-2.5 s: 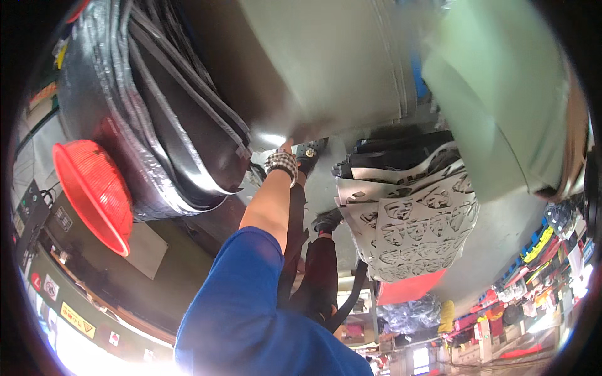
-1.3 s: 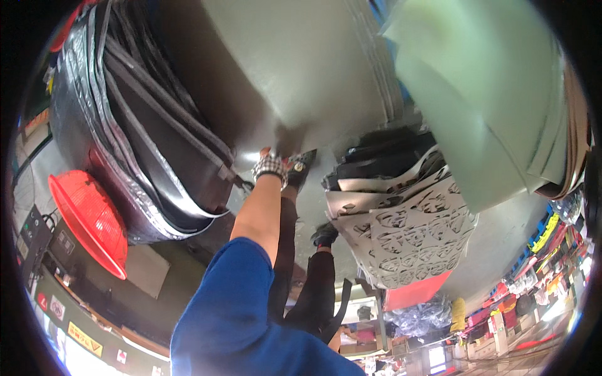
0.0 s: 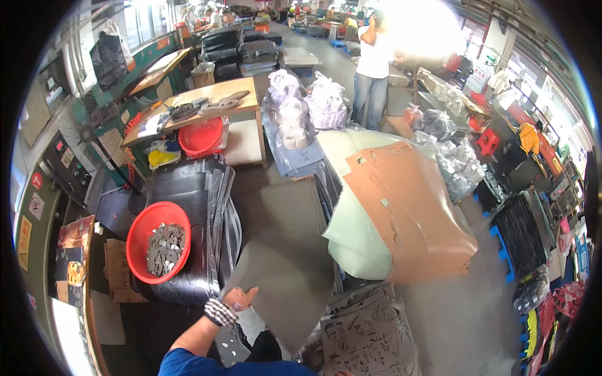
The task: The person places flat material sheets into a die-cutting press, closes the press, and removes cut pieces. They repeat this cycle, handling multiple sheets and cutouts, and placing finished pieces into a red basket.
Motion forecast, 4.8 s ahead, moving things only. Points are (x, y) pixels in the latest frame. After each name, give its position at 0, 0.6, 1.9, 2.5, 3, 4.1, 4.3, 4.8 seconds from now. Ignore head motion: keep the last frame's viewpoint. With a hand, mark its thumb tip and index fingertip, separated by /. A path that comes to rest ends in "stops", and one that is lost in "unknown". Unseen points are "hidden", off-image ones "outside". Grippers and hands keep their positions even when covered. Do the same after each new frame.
large gray material sheet: (282, 287) (236, 372) hidden hidden (93, 362) (96, 358) (98, 359) (102, 361)
left hand: (254, 299)/(253, 287) outside/(197, 358) unknown
right hand: (338, 364)/(342, 360) (336, 338)/(342, 331) (108, 369)/(108, 368) (98, 313)/(97, 309) (52, 285)/(49, 275) (94, 270)/(93, 262) (94, 271)/(94, 264) (98, 252)/(96, 238)

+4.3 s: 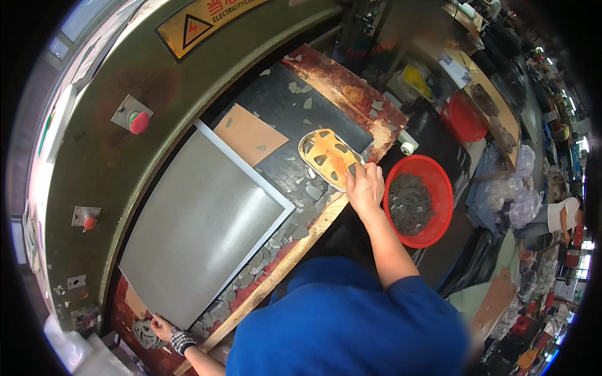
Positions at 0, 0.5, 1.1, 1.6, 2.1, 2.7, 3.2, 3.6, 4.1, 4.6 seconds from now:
large gray material sheet: (198, 226) (200, 229) (201, 229) (201, 224) (195, 222) (207, 213) (199, 199) stops
yellow shoe-shaped cutting die: (332, 159) (332, 159) (334, 161) (318, 171) (194, 247) (142, 289) (122, 268) (122, 268) (122, 268) (143, 278)
wooden sliding press table with white cutting board: (224, 218) (224, 218) (224, 218) (224, 218) (224, 218) (233, 219) (221, 224) (199, 217) (185, 211) (202, 232)
left hand: (153, 313)/(156, 318) (153, 315)/(157, 321) (155, 314)/(159, 320) (162, 312)/(158, 315) (170, 307)/(162, 307) (162, 300)/(155, 298) (159, 288)/(156, 287) (150, 271)/(149, 270) (165, 271)/(169, 275) (167, 298)/(161, 295)
right hand: (349, 175)/(358, 167) (398, 183)/(407, 165) (345, 173)/(338, 149) (356, 162)/(321, 159) (224, 266)/(216, 215) (170, 296)/(148, 269) (159, 114)/(192, 73) (188, 137)/(200, 103) (204, 183)/(210, 180) (176, 293)/(150, 266)

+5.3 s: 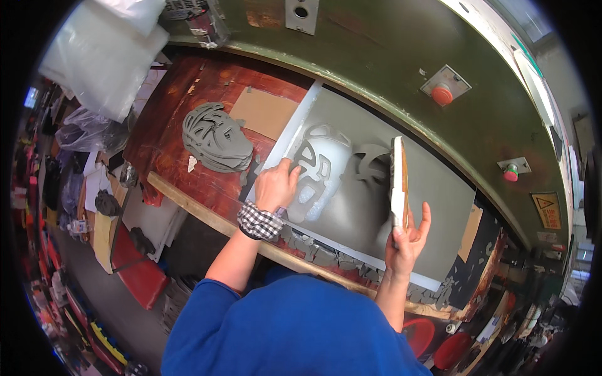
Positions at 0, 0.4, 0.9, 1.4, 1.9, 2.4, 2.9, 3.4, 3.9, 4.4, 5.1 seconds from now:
yellow shoe-shaped cutting die: (400, 186) (426, 203) (372, 160) (377, 148) (377, 148) (377, 148) (383, 186) (422, 210) (417, 216) (404, 177) (412, 160)
wooden sliding press table with white cutting board: (353, 193) (353, 193) (362, 185) (366, 169) (371, 162) (367, 180) (361, 197) (361, 197) (361, 197) (367, 184) (364, 182)
gray perforated shoe cutout: (369, 169) (323, 155) (345, 119) (345, 119) (345, 119) (345, 119) (345, 119) (345, 119) hidden hidden hidden
gray perforated shoe cutout: hidden hidden hidden hidden hidden hidden hidden (361, 193) (353, 171) (401, 107) (401, 107)
left hand: (297, 168)/(289, 166) (292, 162)/(293, 149) (305, 132)/(305, 123) (334, 143)/(333, 139) (335, 138)/(330, 140) (328, 165)/(327, 161) (350, 176)/(347, 174) (317, 171)/(316, 181) (297, 166)/(283, 159) (300, 129)/(300, 122) (335, 142)/(334, 140)
right hand: (395, 229)/(424, 203) (407, 244)/(439, 223) (358, 191)/(400, 158) (498, 169)/(516, 192) (419, 201)/(428, 192) (381, 175)/(409, 156) (377, 222)/(409, 198) (422, 244)/(438, 225) (400, 251)/(434, 235) (401, 197)/(440, 182) (491, 168)/(515, 188)

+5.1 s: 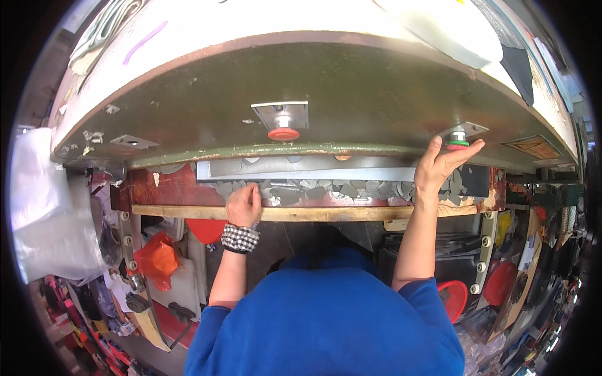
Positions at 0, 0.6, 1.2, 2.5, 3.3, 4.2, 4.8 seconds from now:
large gray material sheet: (325, 163) (325, 163) (325, 163) (325, 163) (329, 204) (329, 191) (329, 191)
yellow shoe-shaped cutting die: (344, 158) (344, 158) (364, 215) (455, 271) (454, 269) (380, 193) hidden
wooden sliding press table with white cutting board: (315, 188) (316, 183) (321, 208) (321, 208) (321, 208) (319, 211) (320, 184)
gray perforated shoe cutout: hidden hidden hidden (232, 237) (231, 214) stops
left hand: (256, 188)/(254, 186) (262, 215)/(258, 220) (323, 238)/(321, 229) (209, 236)/(202, 228) (377, 196)/(379, 172) (305, 278)/(310, 272) (301, 202)/(304, 196)
right hand: (434, 138)/(478, 145) (367, 227)/(365, 226) (353, 263)/(383, 229) (465, 297)/(455, 274) (456, 295)/(456, 277) (368, 232)/(403, 202) (431, 137)/(482, 143)

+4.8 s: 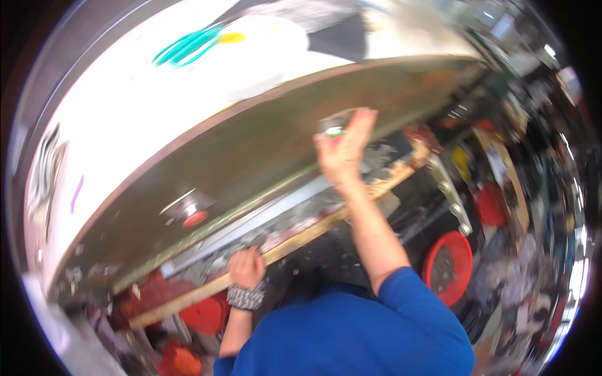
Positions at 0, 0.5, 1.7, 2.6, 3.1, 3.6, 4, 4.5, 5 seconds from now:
yellow shoe-shaped cutting die: hidden hidden (339, 230) (426, 221) (397, 212) (347, 204) (330, 187) stops
wooden sliding press table with white cutting board: (273, 230) (284, 190) (275, 231) (275, 231) (275, 231) (279, 235) (279, 247) (271, 237) (269, 222)
gray perforated shoe cutout: hidden hidden (314, 217) (203, 269) (193, 278) (197, 273) stops
left hand: (255, 254)/(254, 247) (245, 248)/(243, 246) (312, 248)/(306, 240) (201, 303)/(197, 298) (225, 285)/(216, 280) (274, 305)/(274, 300) (273, 288)/(273, 284) (249, 256)/(248, 253) (255, 271)/(253, 270)
right hand: (314, 140)/(362, 112) (297, 232)/(297, 216) (347, 255)/(349, 212) (442, 224)/(427, 207) (396, 242)/(405, 211) (352, 234)/(370, 198) (352, 157)/(374, 133) (311, 177)/(343, 145) (313, 258)/(312, 239)

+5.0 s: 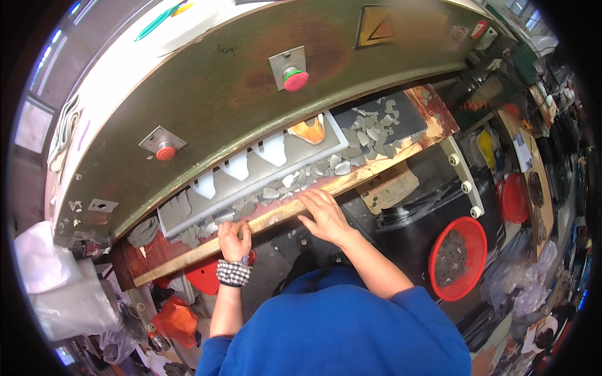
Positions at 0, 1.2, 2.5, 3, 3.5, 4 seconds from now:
large gray material sheet: (252, 169) (252, 169) (257, 240) (254, 248) (251, 252) (248, 255)
yellow shoe-shaped cutting die: (309, 130) (465, 212) (417, 235) stops
wooden sliding press table with white cutting board: (277, 183) (276, 221) stops
gray perforated shoe cutout: hidden (354, 237) (197, 288) (200, 280) (138, 278) (181, 274)
left hand: (245, 226)/(243, 225) (358, 280)/(344, 282) (224, 310)/(219, 288) (225, 304)/(226, 292) (174, 293)/(166, 276) (185, 283)/(186, 267)
right hand: (303, 217)/(302, 196) (458, 225)/(466, 202) (277, 316)/(277, 309) (248, 314)/(247, 302) (249, 310)/(245, 304) (241, 312)/(241, 296)

